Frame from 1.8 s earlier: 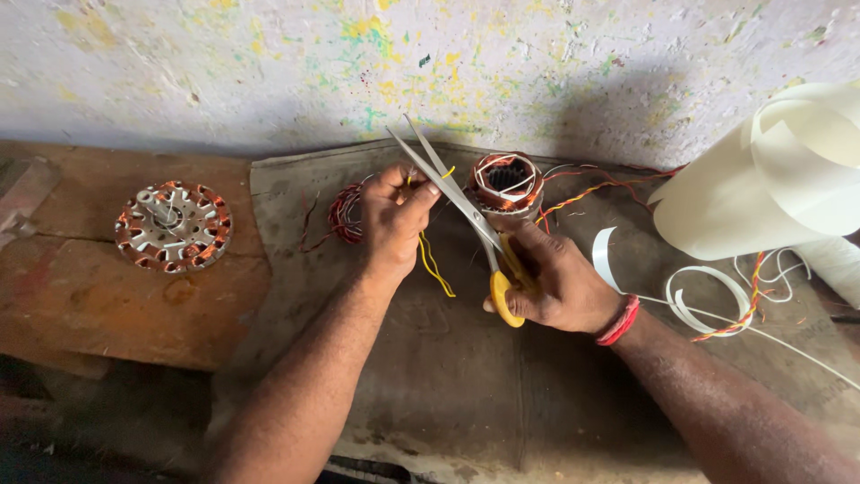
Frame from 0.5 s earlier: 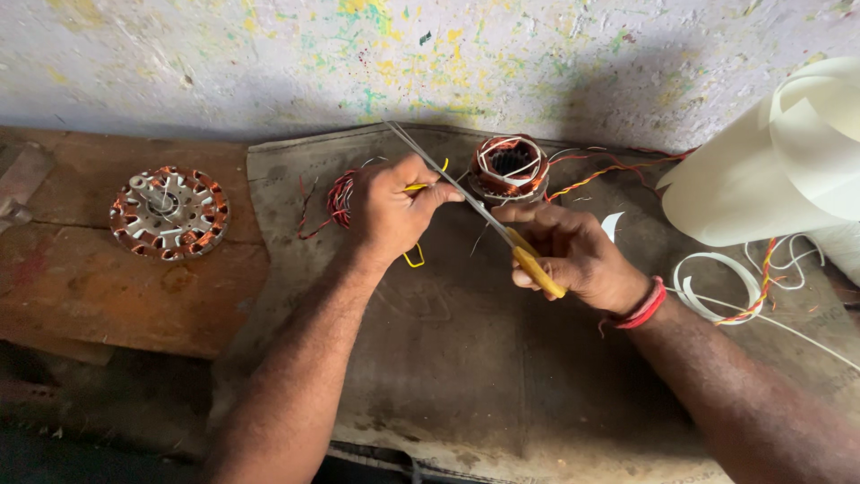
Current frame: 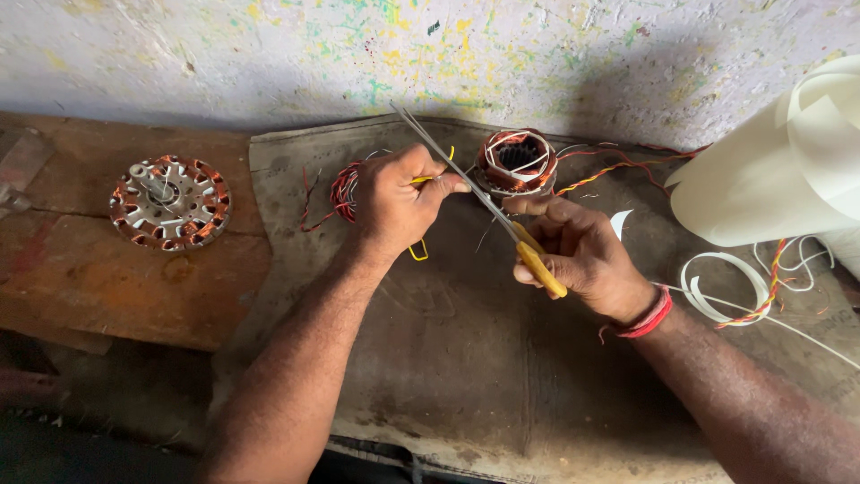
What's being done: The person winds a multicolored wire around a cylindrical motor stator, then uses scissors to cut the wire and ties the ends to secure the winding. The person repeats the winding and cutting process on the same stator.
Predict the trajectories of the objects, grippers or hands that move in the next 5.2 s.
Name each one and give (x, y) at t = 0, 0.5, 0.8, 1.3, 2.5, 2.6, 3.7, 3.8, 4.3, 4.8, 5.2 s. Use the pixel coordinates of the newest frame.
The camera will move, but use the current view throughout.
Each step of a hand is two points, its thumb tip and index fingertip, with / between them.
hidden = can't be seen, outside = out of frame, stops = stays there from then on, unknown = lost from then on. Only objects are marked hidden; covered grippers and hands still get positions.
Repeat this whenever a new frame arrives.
yellow-handled scissors: (494, 211) (576, 184) (603, 148) (500, 201) (505, 195) (501, 199) (498, 201) (499, 200) (506, 195) (506, 194) (497, 204)
short yellow wire: (419, 249) (426, 249) (436, 236) (443, 235) (437, 251) (435, 253) (434, 255) (434, 254) (438, 245) (435, 254) (430, 264)
left hand: (461, 176)/(431, 182) (468, 168)/(435, 178) (440, 158)/(430, 146) (434, 160)/(447, 149) (436, 158)/(443, 143) (436, 158)/(441, 149) (444, 166)/(449, 158) (443, 165)/(448, 162) (431, 158)/(433, 149) (443, 166)/(446, 161) (442, 167)/(451, 162)
right hand: (519, 272)/(507, 211) (572, 201)/(574, 158) (600, 203)/(601, 138) (520, 278)/(518, 192) (527, 277)/(520, 190) (520, 277)/(517, 191) (531, 277)/(515, 199) (534, 275)/(515, 201) (524, 276)/(522, 187) (532, 270)/(513, 202) (534, 275)/(510, 211)

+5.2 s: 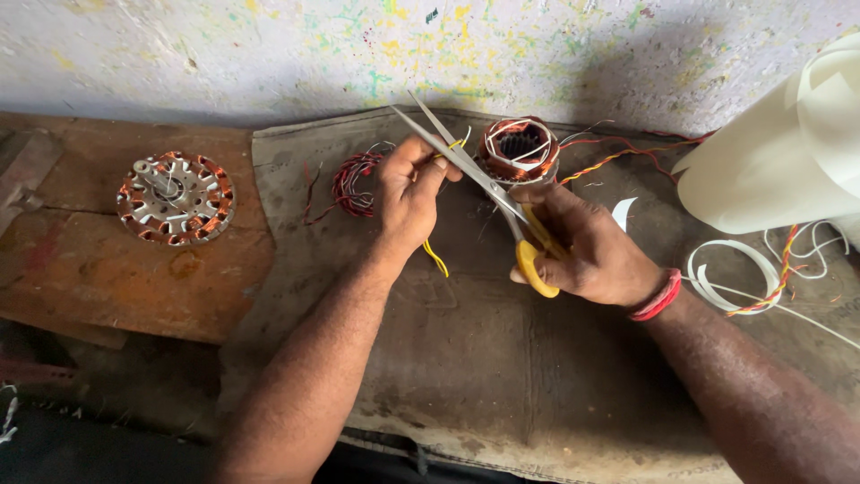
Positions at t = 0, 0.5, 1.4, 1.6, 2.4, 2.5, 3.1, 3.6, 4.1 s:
yellow-handled scissors: (499, 194) (498, 194) (496, 192) (497, 191) (497, 190) (497, 192) (504, 203) (508, 204) (603, 124)
short yellow wire: (433, 255) (448, 260) (463, 268) (469, 267) (468, 267) (469, 271) (461, 251) stops
left hand: (443, 157)/(452, 152) (446, 157)/(448, 160) (451, 159)/(449, 163) (453, 159)/(452, 160) (453, 161)/(451, 164) (455, 161)/(454, 163) (481, 178)/(444, 178) (475, 175)/(441, 186) (486, 178)/(438, 181)
right hand: (537, 266)/(512, 200) (534, 265)/(518, 198) (527, 268)/(515, 198) (525, 268)/(517, 195) (528, 266)/(517, 198) (528, 265)/(517, 200) (533, 264)/(515, 208) (540, 266)/(522, 211) (609, 201)/(611, 135)

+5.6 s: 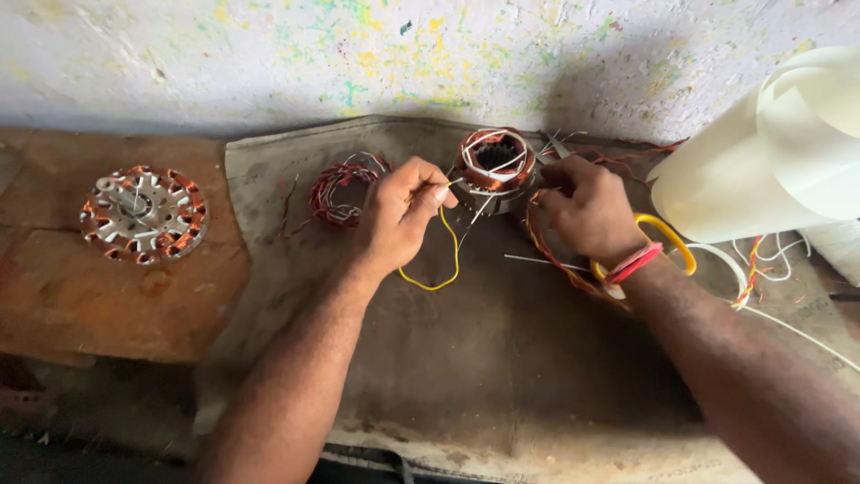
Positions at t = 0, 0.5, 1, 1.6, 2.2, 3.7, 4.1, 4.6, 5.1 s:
yellow-handled scissors: (621, 222) (575, 169) stops
short yellow wire: (441, 285) (453, 282) (454, 280) (461, 273) stops
left hand: (439, 186)/(441, 187) (446, 180)/(445, 180) (468, 173)/(470, 167) (501, 192)/(501, 178) (497, 199)/(500, 187) stops
right hand: (543, 192)/(545, 171) (526, 217)/(524, 194) (527, 193)/(524, 181) (520, 211)/(526, 207) (521, 213)/(519, 203) (515, 218)/(517, 210) (524, 186)/(528, 186) stops

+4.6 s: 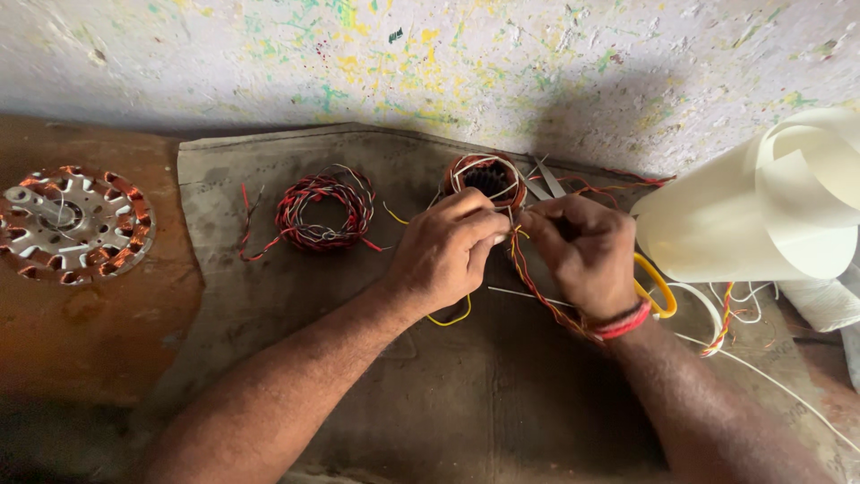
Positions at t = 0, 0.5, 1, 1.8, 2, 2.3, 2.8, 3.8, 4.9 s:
right hand: (525, 222)/(528, 224) (528, 228)/(527, 229) (527, 229)/(529, 231) (512, 263)/(516, 256) (531, 229)/(529, 230) (511, 265)/(514, 255) (511, 261)/(516, 259) (529, 221)/(532, 223) (543, 236)/(539, 215)

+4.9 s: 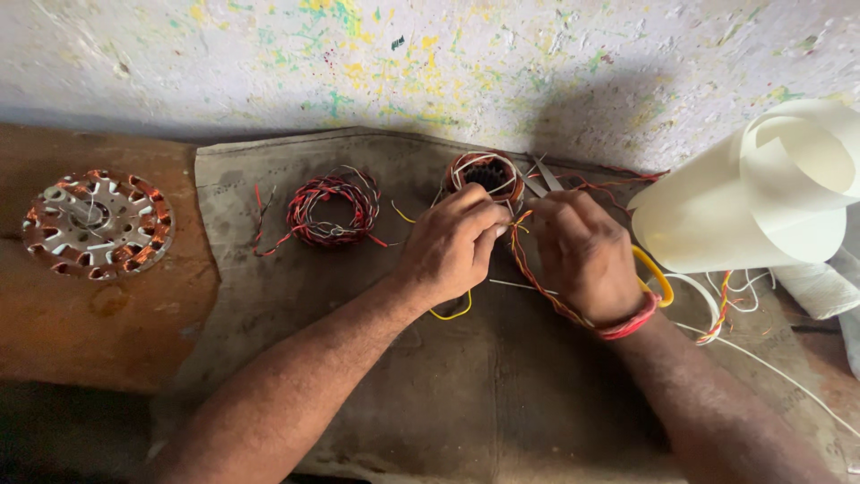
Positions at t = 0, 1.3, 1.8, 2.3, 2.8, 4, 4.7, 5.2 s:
right hand: (537, 225)/(533, 204) (518, 232)/(521, 229) (521, 233)/(528, 222) (537, 222)/(528, 218) (525, 227)/(529, 229) (543, 224)/(547, 207) (524, 234)/(530, 226) (536, 222)/(537, 206)

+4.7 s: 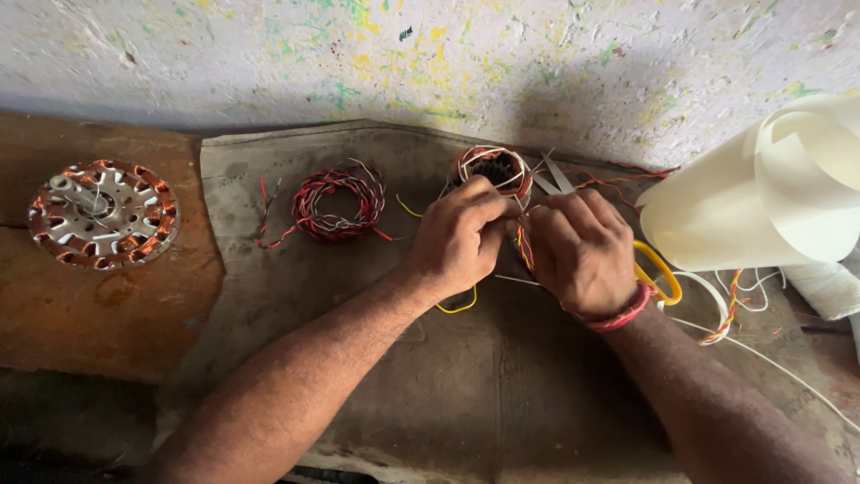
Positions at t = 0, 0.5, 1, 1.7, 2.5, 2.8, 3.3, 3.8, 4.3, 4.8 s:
right hand: (532, 230)/(538, 222) (544, 218)/(545, 202) (531, 219)/(533, 225) (531, 228)/(531, 215) (535, 227)/(538, 216) (537, 210)/(529, 230) (537, 226)/(539, 214) (547, 214)/(536, 219) (533, 221)/(539, 227) (545, 222)/(553, 206)

